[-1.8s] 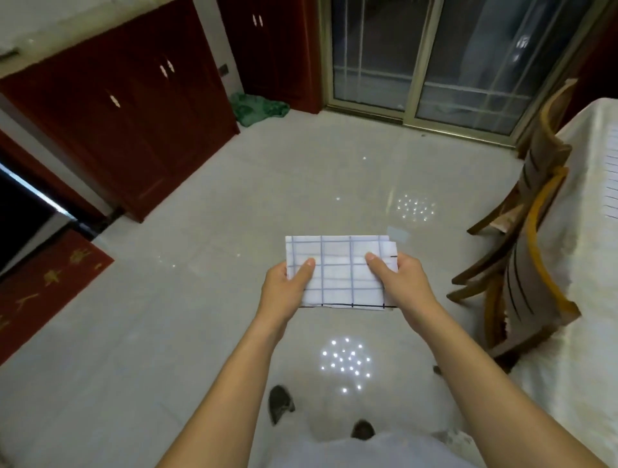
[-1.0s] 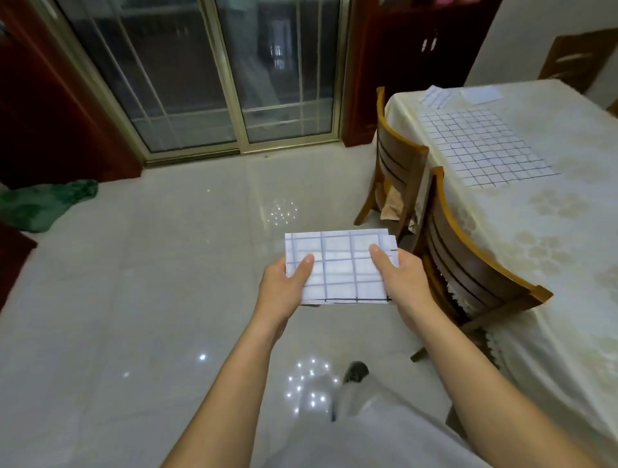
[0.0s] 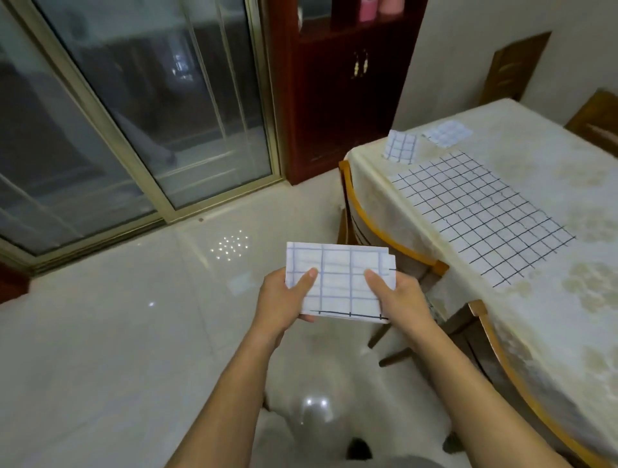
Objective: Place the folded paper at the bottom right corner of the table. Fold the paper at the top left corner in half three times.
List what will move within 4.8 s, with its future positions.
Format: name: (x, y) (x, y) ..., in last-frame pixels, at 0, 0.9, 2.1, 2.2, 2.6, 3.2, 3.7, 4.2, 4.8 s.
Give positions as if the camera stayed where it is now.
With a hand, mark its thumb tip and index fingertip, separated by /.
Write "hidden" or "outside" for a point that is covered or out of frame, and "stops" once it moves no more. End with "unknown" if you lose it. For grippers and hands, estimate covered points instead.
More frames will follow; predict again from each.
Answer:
small folded grid paper: (340, 281) (277, 118) (355, 31) (366, 33) (421, 17) (488, 39) (510, 68) (515, 97) (511, 96)
left hand: (314, 270)/(317, 272) (258, 109)/(263, 115) (347, 28)/(349, 38) (359, 29)/(358, 41) (412, 7)/(410, 17) (493, 39)/(493, 45) (517, 79)/(517, 79) (519, 107)/(519, 109) (523, 119)/(522, 126)
right hand: (369, 271)/(364, 277) (299, 115)/(296, 123) (369, 33)/(365, 35) (380, 36)/(377, 37) (433, 20)/(431, 23) (493, 57)/(491, 64) (500, 93)/(496, 93) (497, 116)/(496, 124) (482, 115)/(475, 109)

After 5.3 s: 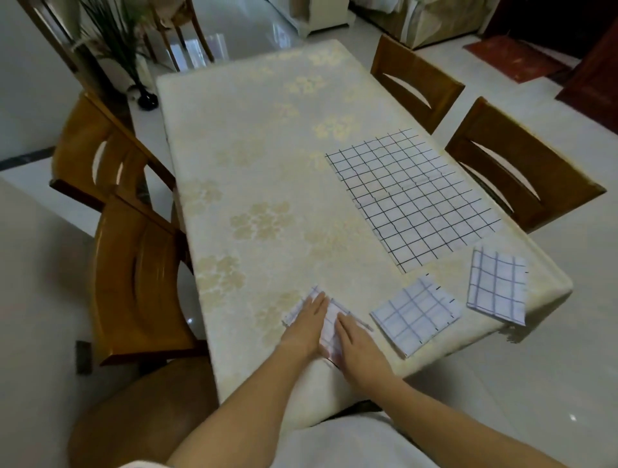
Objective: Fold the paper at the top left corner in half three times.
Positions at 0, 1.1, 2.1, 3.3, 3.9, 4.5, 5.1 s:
left hand: (328, 347)/(323, 295) (453, 303)/(440, 296) outside (552, 35)/(542, 39) (462, 6)/(458, 11) outside (331, 2)/(328, 10)
right hand: (329, 351)/(339, 318) (523, 302)/(516, 293) outside (580, 36)/(569, 37) (480, 5)/(474, 9) outside outside

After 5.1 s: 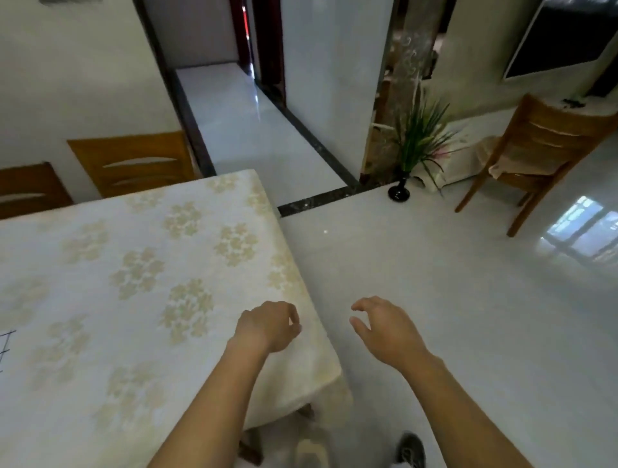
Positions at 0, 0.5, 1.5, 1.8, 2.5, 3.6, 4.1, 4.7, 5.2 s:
white sheet with black grid lines: (6, 349) (6, 349) (6, 349) (6, 349) (6, 349) outside (77, 342) (163, 301) (167, 304)
left hand: (300, 324)/(295, 323) (318, 276)/(301, 280) (228, 229)/(215, 239) (223, 261)/(198, 277) (68, 357)/(22, 386) (41, 394)/(6, 417) (196, 283)/(177, 302) (150, 307)/(116, 331) (156, 311)/(126, 327)
right hand: (352, 314)/(353, 303) (348, 243)/(341, 240) (231, 205)/(220, 208) (211, 234)/(195, 241) (96, 305)/(66, 308) (48, 352)/(17, 354) (129, 319)/(103, 312) (179, 268)/(130, 276) (164, 275)/(138, 275)

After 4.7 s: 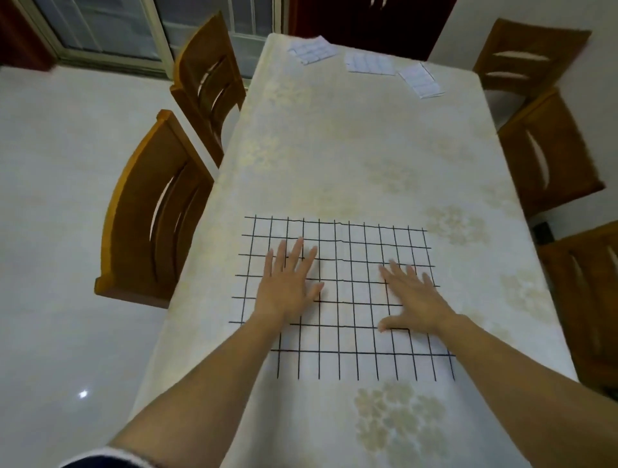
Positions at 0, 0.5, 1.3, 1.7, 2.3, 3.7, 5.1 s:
white sheet with black grid lines: (341, 292) (343, 296) (341, 291) (341, 291) (341, 291) (359, 299) (310, 298)
left hand: (321, 278)/(310, 244) (321, 283)/(317, 253) (313, 251)/(309, 226) (323, 295)/(319, 265) (347, 311)/(338, 254) (353, 330)/(337, 252) (254, 284)/(244, 254)
right hand: (377, 321)/(382, 264) (373, 301)/(385, 273) (366, 260)/(379, 235) (341, 308)/(350, 278) (422, 299)/(447, 295) (451, 280)/(459, 265) (264, 275)/(291, 247)

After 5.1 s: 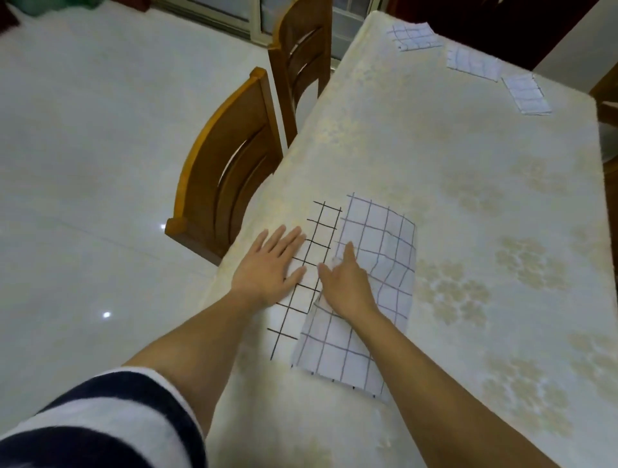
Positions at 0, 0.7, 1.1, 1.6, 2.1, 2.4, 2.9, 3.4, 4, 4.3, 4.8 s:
white sheet with black grid lines: (355, 294) (335, 291) (336, 288) (336, 288) (336, 288) (336, 288) (336, 288) (336, 288) (350, 315) (362, 372) (409, 356)
left hand: (304, 264)/(301, 231) (292, 252)/(295, 229) (299, 261)/(301, 228) (302, 266)/(306, 235) (307, 269)/(305, 235) (307, 270)/(306, 235) (308, 272)/(307, 236) (308, 271)/(306, 236) (410, 342)/(433, 321) (414, 346)/(401, 324) (380, 285)/(387, 266)
right hand: (320, 259)/(351, 238) (300, 282)/(321, 249) (346, 270)/(358, 246) (399, 251)/(406, 232) (379, 308)/(388, 274) (373, 379)/(380, 322) (395, 270)/(402, 246) (399, 274)/(418, 278) (383, 355)/(384, 362) (416, 393)/(436, 408) (468, 329)/(491, 310)

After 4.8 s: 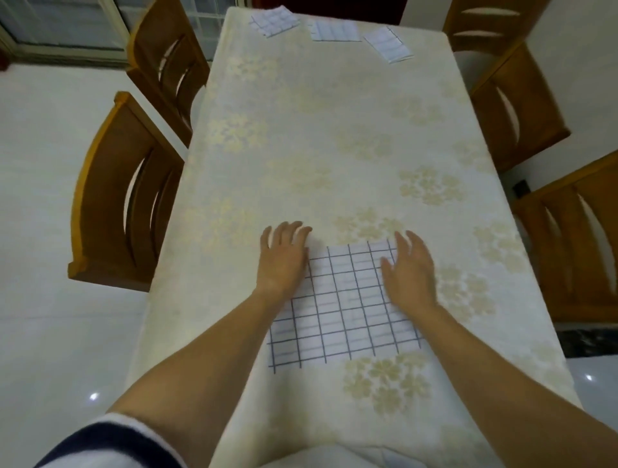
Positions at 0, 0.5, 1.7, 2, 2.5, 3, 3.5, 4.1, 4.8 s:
white sheet with black grid lines: (348, 301) (343, 300) (341, 299) (332, 302) (303, 305) stops
left hand: (304, 251)/(305, 232) (298, 274)/(291, 246) (351, 330)/(325, 251) (353, 318)/(326, 249) (260, 271)/(258, 246) (255, 268)/(255, 249) (260, 267)/(252, 247) (260, 267)/(250, 249) (263, 271)/(251, 256)
right hand: (386, 259)/(399, 236) (391, 265)/(395, 245) (382, 278)/(383, 256) (354, 286)/(355, 257) (265, 308)/(275, 265) (286, 302)/(289, 268) (280, 303)/(283, 269) (290, 260)/(293, 241) (274, 249)/(279, 248)

